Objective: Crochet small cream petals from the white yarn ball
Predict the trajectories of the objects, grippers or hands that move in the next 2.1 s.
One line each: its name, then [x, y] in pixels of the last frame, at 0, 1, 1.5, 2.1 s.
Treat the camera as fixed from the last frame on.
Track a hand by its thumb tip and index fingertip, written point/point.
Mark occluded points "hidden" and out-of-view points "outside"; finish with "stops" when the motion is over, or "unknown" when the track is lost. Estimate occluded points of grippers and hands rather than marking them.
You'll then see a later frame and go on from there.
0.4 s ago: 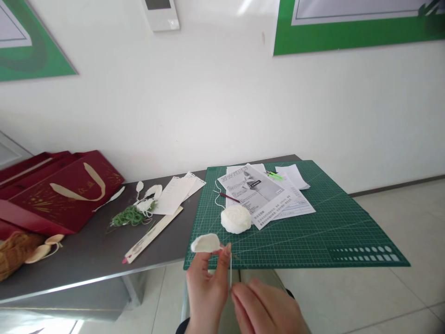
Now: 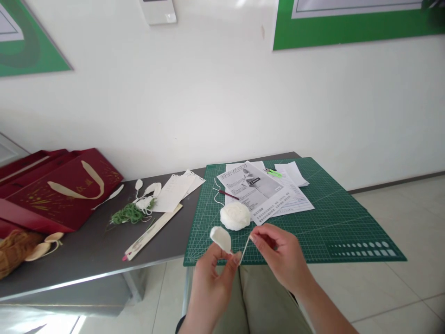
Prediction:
cream crocheted petal with wire stem and yarn tail: [221, 238] [222, 264] [198, 253] [205, 239]
left hand: [236, 250]/[232, 264] [231, 258]/[235, 258] [226, 249]/[231, 257] [232, 250]/[234, 255]
right hand: [252, 236]/[250, 243] [267, 266]/[263, 272] [264, 281]/[256, 280] [256, 262]/[252, 270]

